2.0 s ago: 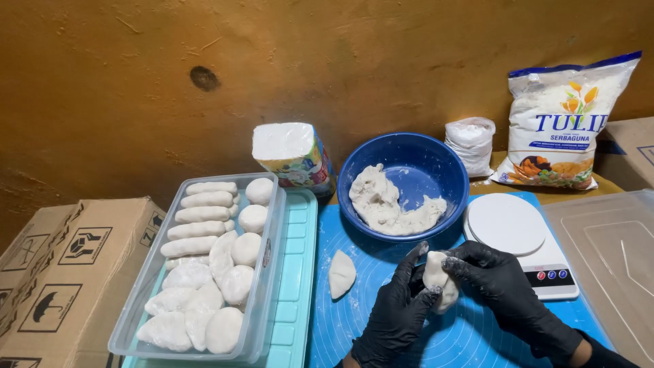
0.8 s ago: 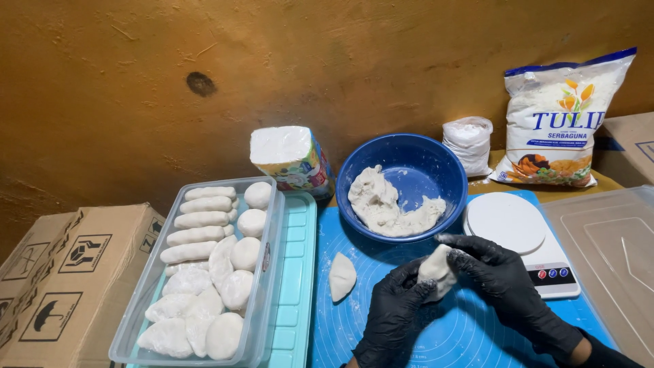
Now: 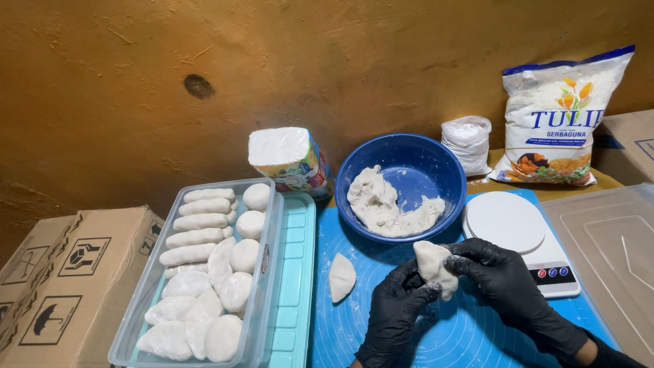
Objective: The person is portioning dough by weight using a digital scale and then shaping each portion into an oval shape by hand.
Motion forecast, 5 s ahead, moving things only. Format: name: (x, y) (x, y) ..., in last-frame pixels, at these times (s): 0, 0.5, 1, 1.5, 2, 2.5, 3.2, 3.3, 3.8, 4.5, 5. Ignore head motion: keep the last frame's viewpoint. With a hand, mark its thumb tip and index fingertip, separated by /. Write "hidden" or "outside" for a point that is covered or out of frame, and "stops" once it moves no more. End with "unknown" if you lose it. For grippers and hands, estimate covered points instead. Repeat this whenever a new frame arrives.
oval white dough piece: (435, 268) (434, 272) (417, 262) (432, 279) (437, 287) (442, 292) (406, 259) (412, 258) (421, 258) (419, 260) (418, 266)
left hand: (439, 284)/(432, 257) (429, 275)/(423, 251) (408, 263)/(415, 248) (425, 272)/(433, 258) (427, 283)/(432, 252) (434, 288)/(441, 267) (390, 260)/(392, 238) (388, 258)/(390, 234) (384, 254)/(404, 236) (374, 254)/(399, 235) (416, 269)/(412, 246)
right hand: (451, 263)/(445, 254) (445, 264)/(433, 249) (445, 275)/(429, 244) (460, 279)/(430, 249) (459, 285)/(428, 253) (464, 281)/(426, 247) (433, 295)/(427, 246) (442, 280)/(434, 244) (462, 272)/(454, 246) (458, 279)/(448, 236) (450, 288)/(429, 250)

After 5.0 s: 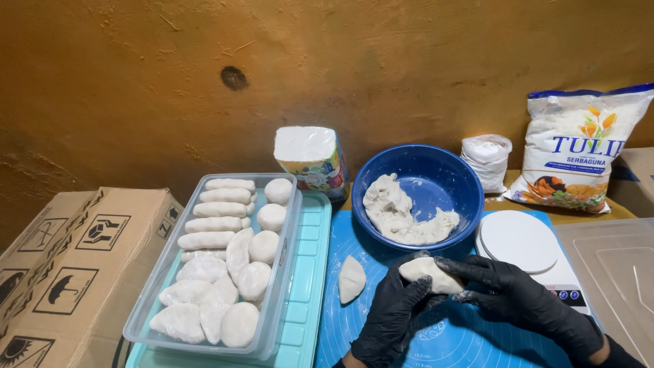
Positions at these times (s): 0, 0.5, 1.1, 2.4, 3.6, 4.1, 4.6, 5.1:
oval white dough piece: (430, 274) (447, 275) (450, 281) (436, 270) (434, 271) (456, 297) stops
left hand: (430, 276)/(426, 253) (438, 294)/(434, 254) (438, 295)/(434, 256) (431, 284)/(410, 254) (417, 268)/(420, 251) (449, 287)/(445, 260) (448, 290)/(438, 258) (446, 287)/(437, 259)
right hand: (459, 299)/(442, 260) (475, 292)/(454, 251) (470, 300)/(449, 261) (463, 293)/(450, 256) (462, 274)/(455, 248) (456, 283)/(451, 271) (455, 280)/(447, 269) (464, 278)/(454, 258)

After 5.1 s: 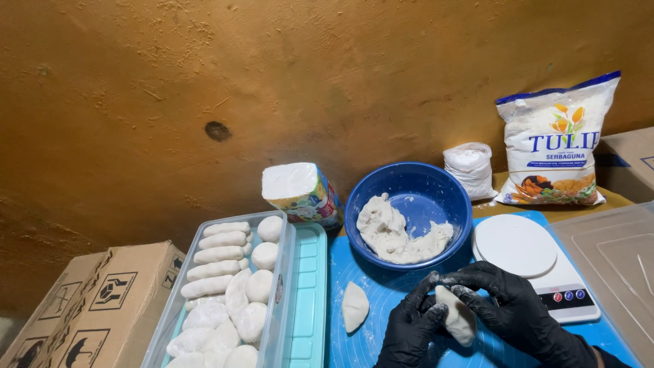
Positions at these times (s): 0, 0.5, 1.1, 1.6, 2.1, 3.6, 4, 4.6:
oval white dough piece: (457, 316) (450, 306) (431, 286) (419, 280) (426, 285) (347, 344) (343, 349) (357, 350)
left hand: (445, 304)/(435, 276) (436, 295)/(432, 271) (411, 285)/(406, 265) (399, 281)/(408, 266) (415, 290)/(405, 261) unknown
right hand: (461, 293)/(448, 274) (474, 297)/(455, 271) (469, 309)/(443, 269) (458, 313)/(450, 260) (455, 303)/(440, 261) (351, 336)/(358, 340) (348, 344)/(354, 341) (362, 346)/(365, 325)

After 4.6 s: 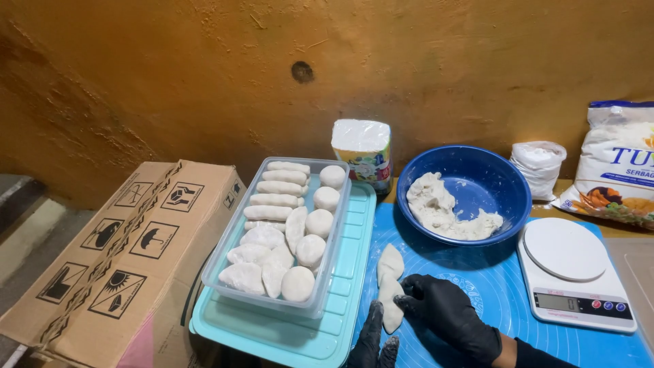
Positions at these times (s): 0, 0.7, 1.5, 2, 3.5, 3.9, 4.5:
oval white dough piece: (390, 304) (398, 304) (410, 264) (408, 264) (409, 262) stops
left hand: (400, 341)/(381, 308) (391, 323)/(377, 298) (399, 276)/(391, 251) (386, 281)/(382, 262) (405, 296)/(393, 267) (409, 281)/(397, 255) (411, 284)/(406, 247)
right hand: (397, 301)/(401, 285) (405, 298)/(402, 292) (419, 261)/(427, 268) (409, 293)/(412, 239) (426, 266)/(418, 230) (423, 253)/(406, 232) (424, 257)/(414, 231)

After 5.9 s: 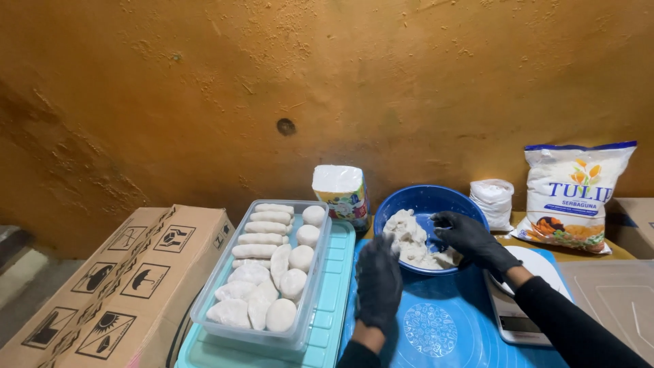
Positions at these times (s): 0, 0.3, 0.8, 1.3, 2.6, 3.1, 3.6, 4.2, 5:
rough lump of dough: hidden hidden hidden (419, 223) (522, 270) (526, 274) stops
small bit of dough: hidden hidden hidden hidden hidden hidden hidden (419, 234) (519, 222)
left hand: (396, 250)/(392, 233) (390, 227)/(375, 211) (413, 240)/(410, 214) (428, 237)/(407, 211) (475, 321)/(470, 312) (451, 295)/(451, 279) (421, 277)/(413, 258) (410, 275)/(420, 263) (414, 269)/(393, 246)
right hand: (435, 230)/(431, 220) (401, 233)/(414, 211) (406, 235)/(403, 220) (415, 222)/(416, 226) (534, 278)/(529, 262) (545, 243)/(549, 230) (410, 246)/(410, 228) (418, 243)/(413, 235) (524, 235)/(530, 208)

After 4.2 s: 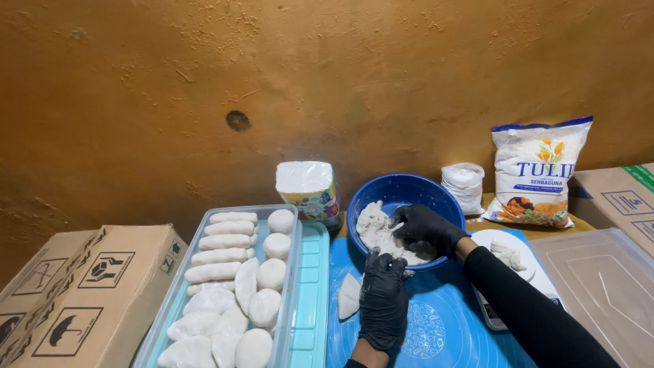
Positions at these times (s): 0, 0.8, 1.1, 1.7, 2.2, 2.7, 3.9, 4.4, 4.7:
small bit of dough: (398, 228) (501, 207) (516, 245) (505, 249) (505, 249) hidden hidden hidden hidden
tiny pinch of dough: hidden hidden hidden hidden hidden hidden (462, 200) (523, 236) (514, 239)
left hand: (394, 274)/(403, 259) (400, 268)/(375, 246) (392, 266)/(369, 247) (405, 273)/(381, 248) (404, 275)/(380, 249) (405, 277)/(389, 257) (408, 278)/(382, 257) stops
right hand: (397, 237)/(391, 229) (507, 220)/(510, 191) (519, 255)/(518, 235) (536, 243)/(530, 227) (547, 237)/(543, 227) (483, 239)/(474, 225) (461, 208)/(460, 194) (527, 246)/(533, 235) (523, 248)/(522, 233)

